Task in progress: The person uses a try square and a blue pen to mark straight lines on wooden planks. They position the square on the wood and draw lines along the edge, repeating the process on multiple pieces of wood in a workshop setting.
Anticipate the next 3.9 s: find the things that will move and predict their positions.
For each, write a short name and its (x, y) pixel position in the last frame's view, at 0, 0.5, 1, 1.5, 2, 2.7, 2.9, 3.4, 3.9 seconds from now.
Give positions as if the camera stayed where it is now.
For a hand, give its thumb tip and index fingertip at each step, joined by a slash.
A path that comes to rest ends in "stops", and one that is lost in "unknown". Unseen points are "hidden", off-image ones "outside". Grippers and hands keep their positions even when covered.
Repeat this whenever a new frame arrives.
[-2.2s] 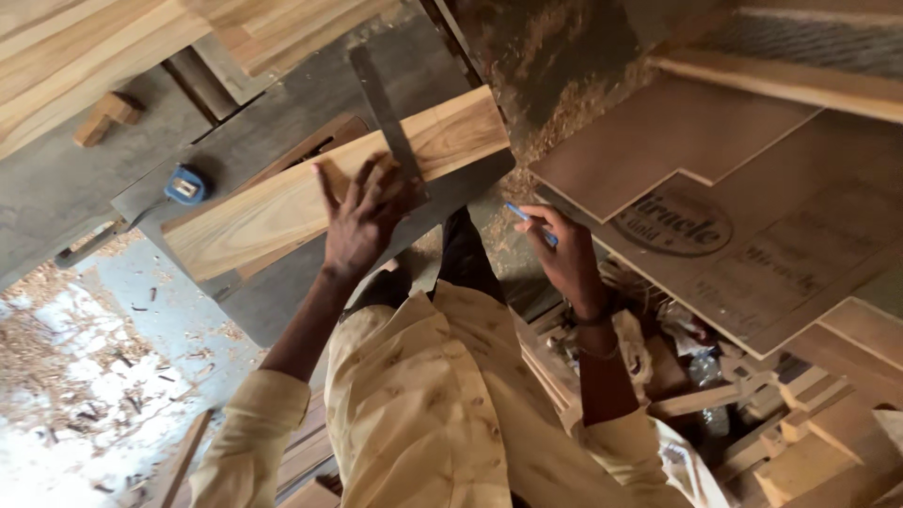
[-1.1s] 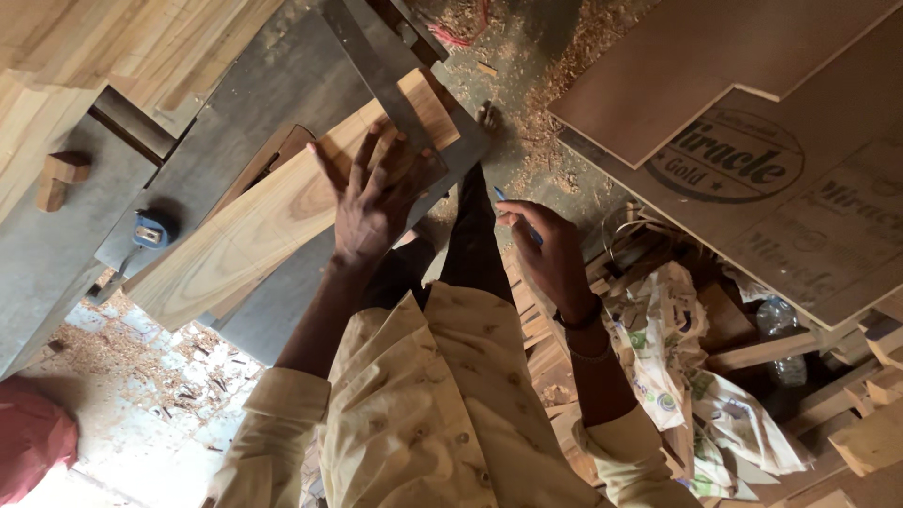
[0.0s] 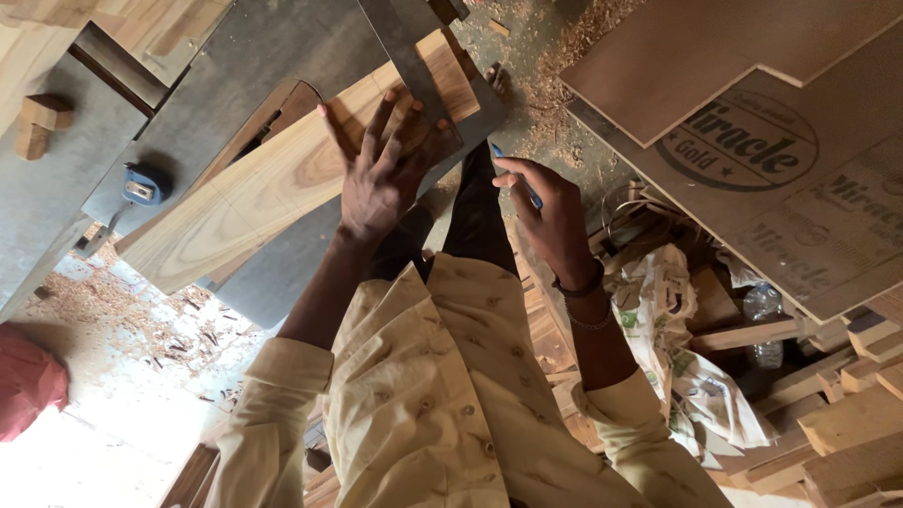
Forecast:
metal try square: (413, 73) (411, 71) (408, 68) (394, 46) (391, 49) (398, 54) (409, 65) (373, 122) (312, 272)
blue pen: (516, 175) (508, 170) (502, 163) (422, 93) (430, 117) (432, 75) (441, 107) (526, 207) (501, 201)
left hand: (430, 157)/(444, 129) (429, 157)/(444, 127) (424, 156)/(441, 128) (424, 163)/(435, 135) (429, 165)/(436, 130) (426, 162)/(440, 127) (428, 160)/(439, 128) (375, 185)/(371, 162) (267, 288)/(290, 290)
right hand: (512, 177)/(502, 157) (504, 172)/(495, 153) (494, 159)/(492, 135) (418, 104)/(419, 75) (427, 117)/(427, 99) (429, 81)/(428, 65) (438, 113)/(438, 98) (506, 204)/(498, 175) (471, 197)/(485, 164)

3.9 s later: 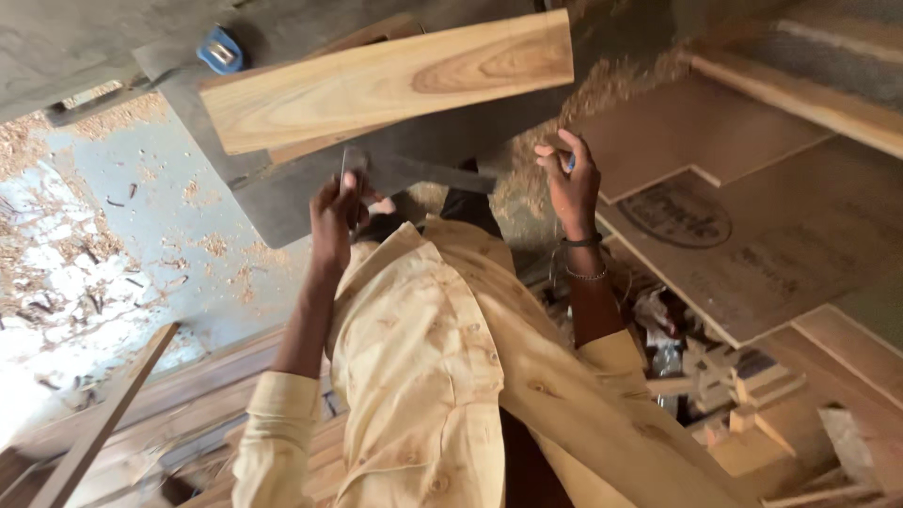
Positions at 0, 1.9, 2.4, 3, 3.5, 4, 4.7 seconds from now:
metal try square: (402, 169) hidden hidden (312, 206) stops
blue pen: (570, 161) hidden (601, 33) (634, 117) hidden hidden outside
pale wooden plank with oval grain: (392, 82) (427, 22) (395, 1) (293, 88) (364, 17) outside outside
left hand: (348, 174)/(363, 187) (309, 145)/(352, 143) (258, 100)/(320, 33) (199, 113)/(223, 23) (342, 1)/outside outside outside

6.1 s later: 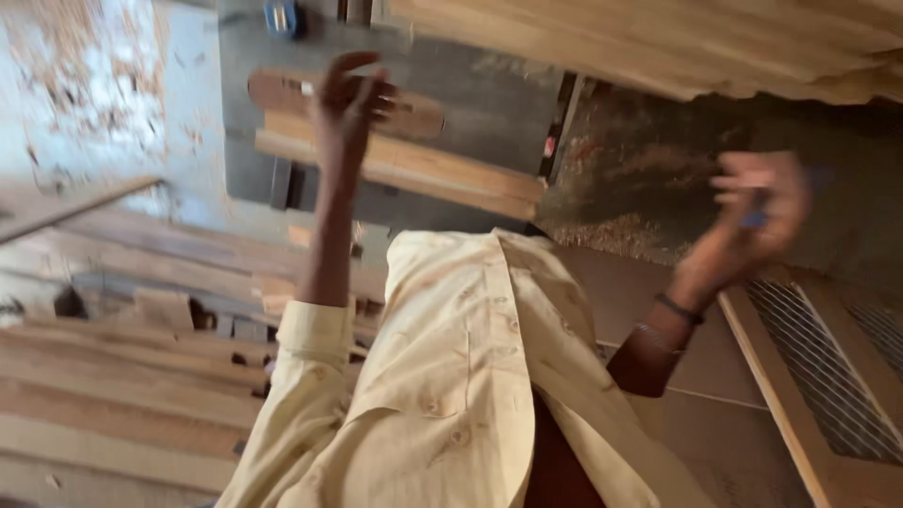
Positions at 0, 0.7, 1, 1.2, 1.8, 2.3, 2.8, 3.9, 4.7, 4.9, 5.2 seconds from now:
metal try square: (282, 183) (282, 183) (282, 183) (282, 183) (282, 183) (282, 183) (282, 183) (282, 183) (241, 195) (205, 203) (75, 176)
blue pen: (779, 200) (534, 219) (533, 203) (540, 206) (545, 180) (561, 152) (556, 175) (554, 192) (549, 258) (549, 276) (558, 284)
brown wooden plank with dark grain: (398, 175) (395, 178) (390, 175) (399, 161) (405, 138) (416, 124) (414, 157) (406, 174) stops
wooden plank with marked edge: (405, 155) (403, 158) (399, 153) (408, 131) (418, 90) (429, 78) (423, 115) (418, 142) stops
left hand: (377, 70)/(376, 60) (286, 149)/(269, 126) (305, 166)/(262, 108) (309, 149)/(274, 97) (310, 110)/(275, 89) (317, 77)/(284, 87) (314, 120)/(282, 129) (264, 138)/(259, 128) (230, 211)/(213, 206) (178, 228)/(160, 225) (100, 205)/(87, 179)
right hand: (755, 175)/(773, 160) (495, 215)/(522, 204) (487, 213)/(526, 184) (497, 196)/(532, 180) (507, 166)/(547, 156) (521, 131)/(558, 128) (515, 162)/(551, 153) (525, 177)/(561, 166) (540, 237)/(564, 226) (543, 255)/(563, 244) (552, 260)/(572, 248)

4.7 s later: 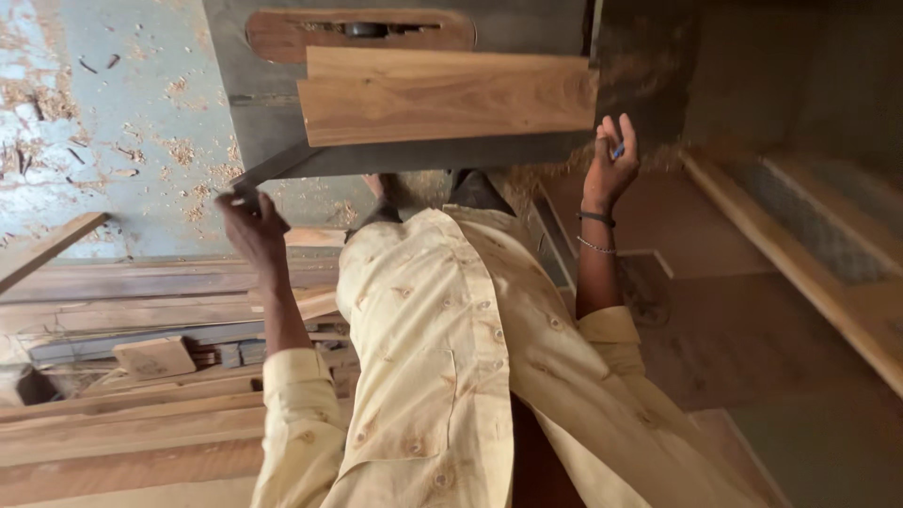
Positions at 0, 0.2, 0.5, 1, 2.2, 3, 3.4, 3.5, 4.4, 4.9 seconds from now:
metal try square: (268, 172) (233, 189) (92, 173) (508, 61) (523, 66) (538, 67) stops
blue pen: (618, 151) (624, 168) (639, 171) (622, 113) (629, 70) (579, 92) (566, 94) (566, 92) (561, 100) (562, 106)
left hand: (262, 193)/(241, 192) (212, 225)/(189, 227) (133, 205)/(101, 179) (487, 65)/(494, 25) (493, 82)/(517, 49) (513, 85)/(532, 55) (516, 87)/(533, 55) (516, 87)/(532, 54) (510, 79)/(532, 53) (512, 73)/(534, 50)
right hand: (606, 131)/(625, 113) (615, 147)/(630, 132) (632, 146)/(643, 131) (594, 101)/(617, 86) (608, 70)/(628, 60) (577, 88)/(588, 91) (561, 92)/(571, 90) (559, 90)/(571, 88) (551, 100)/(563, 95) (553, 103)/(563, 97)

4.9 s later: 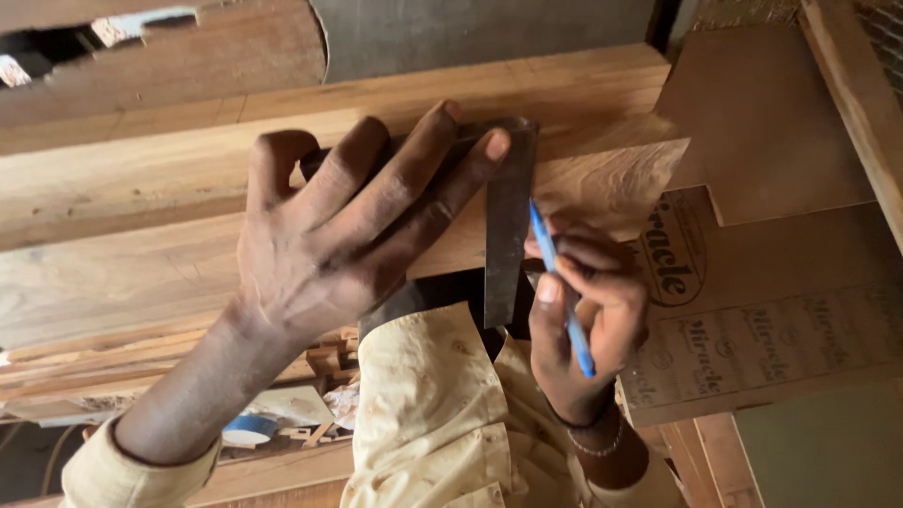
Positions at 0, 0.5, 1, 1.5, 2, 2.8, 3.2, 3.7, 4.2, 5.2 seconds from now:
metal try square: (508, 195) (503, 199) (519, 191) (530, 185) (526, 183) (527, 192) (529, 187) (510, 197) (567, 187) (620, 171)
blue pen: (562, 288) (651, 248) (636, 245) (626, 248) (577, 253) (561, 271) (562, 286) (683, 294) (678, 229) (680, 224)
brown wooden plank with dark grain: (325, 243) (325, 243) (325, 243) (325, 243) (325, 243) (325, 243) (325, 243) (325, 243) (329, 248) (347, 241)
left hand: (433, 192)/(491, 140) (424, 190)/(481, 145) (437, 197)/(503, 149) (467, 204)/(516, 137) (462, 210)/(512, 138) (458, 202)/(515, 147) (452, 192)/(520, 147) (422, 176)/(486, 140) (509, 195)/(549, 152) (567, 197)/(610, 131)
right hand: (541, 265)/(568, 254) (643, 248)/(664, 227) (630, 245)/(658, 220) (619, 249)/(646, 222) (563, 260)/(592, 220) (544, 268)/(565, 233) (540, 286)/(560, 254) (661, 287)/(672, 257) (626, 211)/(671, 184) (619, 217)/(665, 183)

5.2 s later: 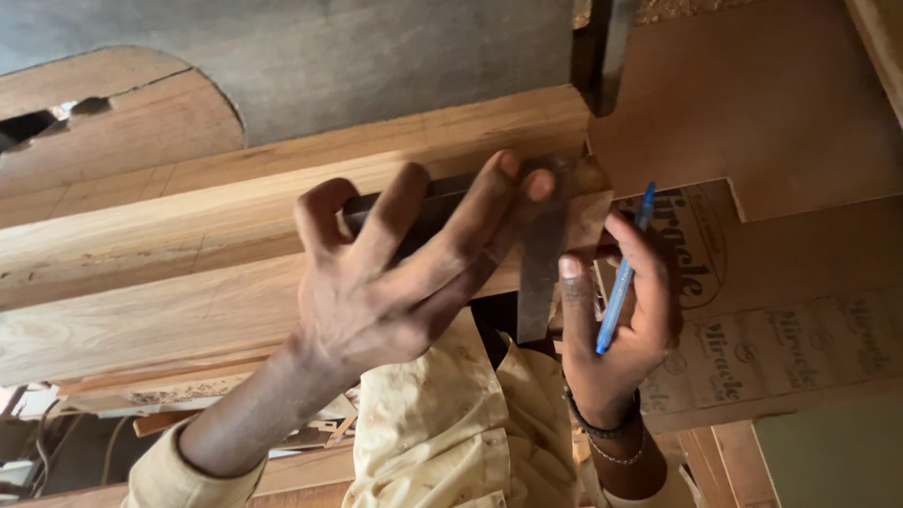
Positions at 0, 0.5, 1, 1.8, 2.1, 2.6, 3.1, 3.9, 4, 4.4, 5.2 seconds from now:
metal try square: (543, 226) (545, 226) (538, 225) (542, 233) (547, 240) (543, 236) (543, 246) (583, 266) (670, 251) (694, 327) (264, 324)
blue pen: (626, 268) (644, 282) (616, 290) (597, 316) (595, 311) (588, 312) (569, 349) (692, 484) outside outside (381, 370)
left hand: (496, 248)/(526, 188) (488, 241)/(529, 183) (486, 243)/(524, 187) (485, 241)/(532, 192) (487, 241)/(541, 191) (489, 243)/(544, 193) (485, 237)/(539, 203) (564, 215)/(604, 149) (653, 232)/(702, 179) (685, 397)/(692, 310) (255, 352)/(345, 273)
right hand: (566, 258)/(612, 224) (619, 269)/(644, 222) (613, 294)/(624, 242) (585, 302)/(603, 263) (582, 308)/(605, 262) (574, 306)/(592, 266) (560, 324)/(575, 288) (697, 473)/(684, 435) outside/(755, 484) outside (350, 372)/(324, 353)

